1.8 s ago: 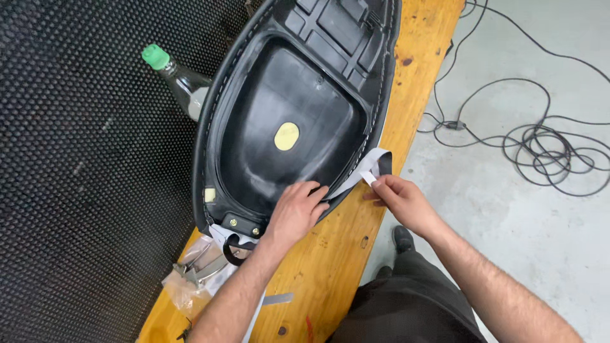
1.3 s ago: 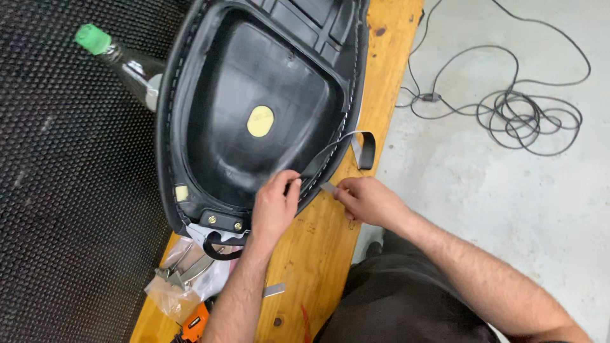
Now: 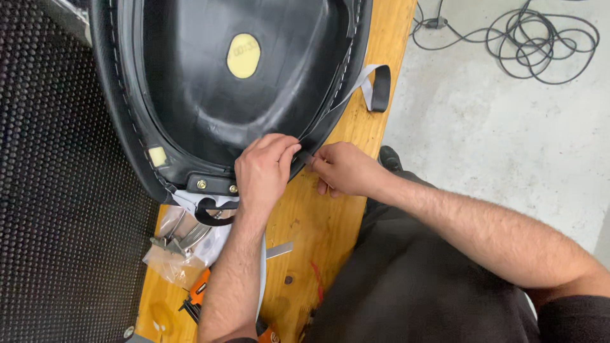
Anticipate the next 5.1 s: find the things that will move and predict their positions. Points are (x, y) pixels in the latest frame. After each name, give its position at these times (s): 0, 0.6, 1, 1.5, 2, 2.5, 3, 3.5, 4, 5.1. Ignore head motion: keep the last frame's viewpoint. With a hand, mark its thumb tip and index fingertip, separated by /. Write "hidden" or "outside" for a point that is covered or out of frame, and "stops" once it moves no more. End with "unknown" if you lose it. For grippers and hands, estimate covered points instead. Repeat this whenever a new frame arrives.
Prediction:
black and grey vinyl offcut strip: (345, 98) (344, 101) (341, 100) (340, 117) (339, 118) (343, 122) (339, 126) stops
snap-off knife blade: (308, 159) (303, 163) (303, 166) (300, 167) (302, 169) (304, 169) (302, 169) (300, 170) (296, 173) (289, 176)
left hand: (297, 145)/(297, 144) (297, 143)/(297, 144) (296, 144)/(297, 143) (290, 140)/(291, 138) (289, 159)/(292, 144) (298, 159)/(299, 154) (295, 154)/(296, 154) (291, 150)/(294, 148) stops
right hand: (310, 163)/(313, 178) (307, 165)/(310, 183) (306, 168)/(309, 186) (304, 171)/(306, 190) (306, 172)/(305, 188) (309, 174)/(308, 186) (306, 172)/(305, 185) (304, 175)/(304, 191) (302, 178)/(302, 196) (293, 182)/(296, 199)

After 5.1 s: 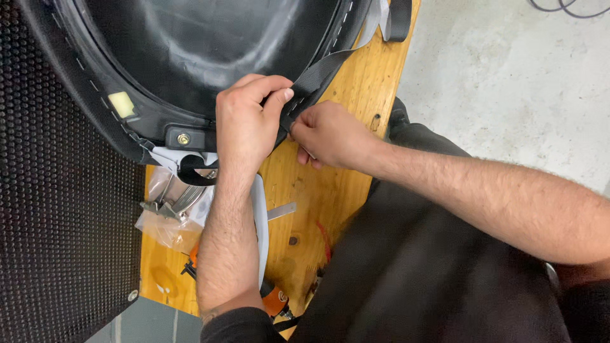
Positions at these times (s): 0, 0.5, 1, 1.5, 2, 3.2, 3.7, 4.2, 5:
black and grey vinyl offcut strip: (347, 51) (347, 49) (348, 50) (344, 69) (340, 71) (338, 73) (336, 73) (338, 70) (349, 86)
snap-off knife blade: (289, 125) (287, 129) (292, 128) (290, 129) (287, 129) (279, 138) (278, 139) (278, 139) (283, 137)
left hand: (288, 89)/(291, 83) (288, 88)/(290, 84) (292, 102)/(297, 97) (277, 111)/(279, 109) (276, 107)/(279, 107) (274, 109)/(275, 108) (274, 107)/(275, 108) (273, 108)/(274, 107) (263, 114)/(261, 105)
right hand: (293, 132)/(298, 152) (288, 134)/(296, 154) (293, 132)/(300, 152) (292, 132)/(300, 153) (295, 135)/(298, 156) (289, 144)/(294, 166) (288, 146)/(288, 165) (286, 146)/(287, 163) (288, 141)/(287, 159)

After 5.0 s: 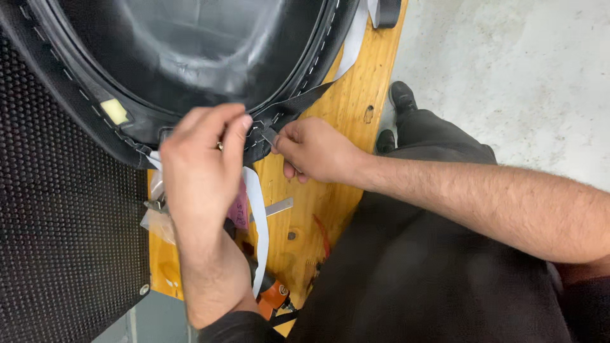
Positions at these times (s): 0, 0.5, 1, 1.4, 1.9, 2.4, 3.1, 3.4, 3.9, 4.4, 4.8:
left hand: (244, 117)/(242, 108) (266, 128)/(253, 123) (266, 136)/(259, 128) (254, 138)/(252, 127) (257, 146)/(260, 142) (259, 132)/(260, 129) (260, 128)/(259, 127) stops
right hand: (276, 140)/(277, 159) (283, 143)/(281, 160) (284, 142)/(285, 159) (285, 142)/(285, 159) (285, 142)/(282, 156) (282, 146)/(285, 167) (276, 148)/(275, 166) (275, 145)/(274, 163) (277, 147)/(274, 165) (275, 151)/(274, 171) (274, 150)/(272, 171)

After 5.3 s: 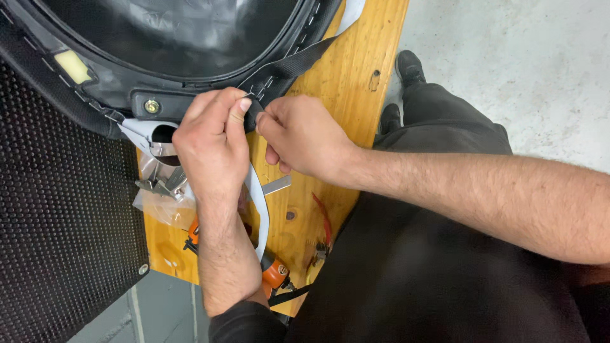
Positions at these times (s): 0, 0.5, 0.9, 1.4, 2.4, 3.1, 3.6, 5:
black and grey vinyl offcut strip: (333, 38) (332, 37) (333, 45) (334, 44) (334, 41) (331, 43) (327, 46) (314, 63)
snap-off knife blade: (256, 111) (254, 112) (261, 114) (266, 109) (261, 110) (255, 115) (248, 127) (272, 109)
left hand: (245, 95)/(246, 95) (242, 91)/(243, 91) (226, 103)/(232, 91) (244, 104)/(246, 102) (239, 100)/(246, 94) (237, 102)/(248, 98) (231, 97)/(241, 89) (234, 107)/(242, 98)
right hand: (263, 121)/(263, 146) (261, 126)/(259, 148) (268, 121)/(266, 142) (267, 116)/(286, 140) (263, 118)/(280, 141) (258, 122)/(271, 146) (252, 136)/(267, 161) (281, 118)/(289, 144)

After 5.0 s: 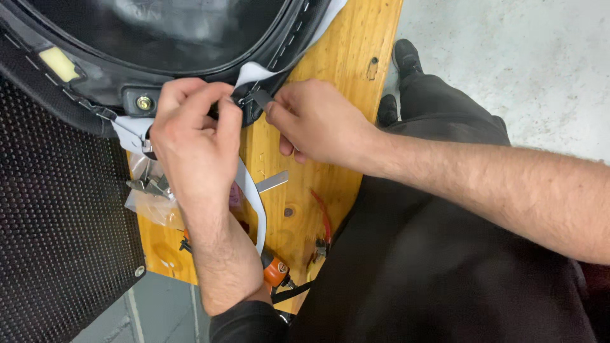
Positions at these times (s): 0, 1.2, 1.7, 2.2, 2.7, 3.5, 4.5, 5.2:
snap-off knife blade: (264, 100) (266, 100) (259, 98) (255, 103) (251, 103) (248, 104) (246, 108) (257, 99)
left hand: (223, 99)/(231, 89) (246, 90)/(241, 76) (231, 87)/(235, 81) (230, 84)/(235, 78) (231, 85)/(233, 79) (228, 87)/(233, 84) (225, 87)/(228, 84) (217, 81)/(221, 76)
right hand: (274, 110)/(283, 137) (272, 105)/(278, 131) (267, 107)/(274, 133) (251, 103)/(268, 136) (256, 111)/(271, 137) (252, 112)/(266, 138) (251, 116)/(266, 141) (262, 106)/(282, 134)

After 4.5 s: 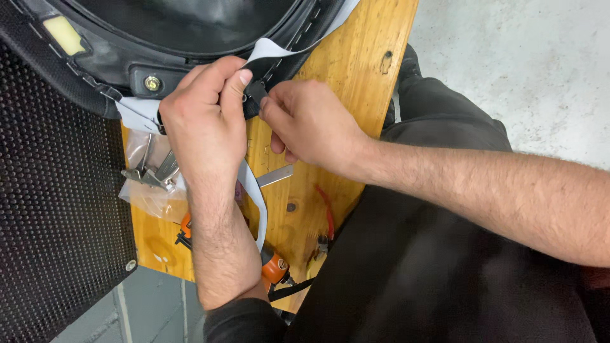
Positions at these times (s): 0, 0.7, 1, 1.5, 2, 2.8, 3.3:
black and grey vinyl offcut strip: (322, 38) (325, 32) (326, 32) (329, 40) (332, 40) (380, 33) (352, 106)
snap-off knife blade: (259, 94) (272, 85) (271, 89) (270, 90) (270, 102) (441, 49) (420, 30)
left hand: (240, 70)/(243, 68) (233, 63)/(236, 59) (239, 70)/(242, 66) (249, 85)/(250, 76) (244, 75)/(247, 67) (299, 163)/(304, 153) (258, 191)/(258, 161)
right hand: (264, 103)/(279, 129) (277, 93)/(296, 123) (274, 94)/(292, 124) (272, 94)/(291, 125) (277, 108)/(286, 134) (434, 40)/(428, 71) (414, 23)/(416, 41)

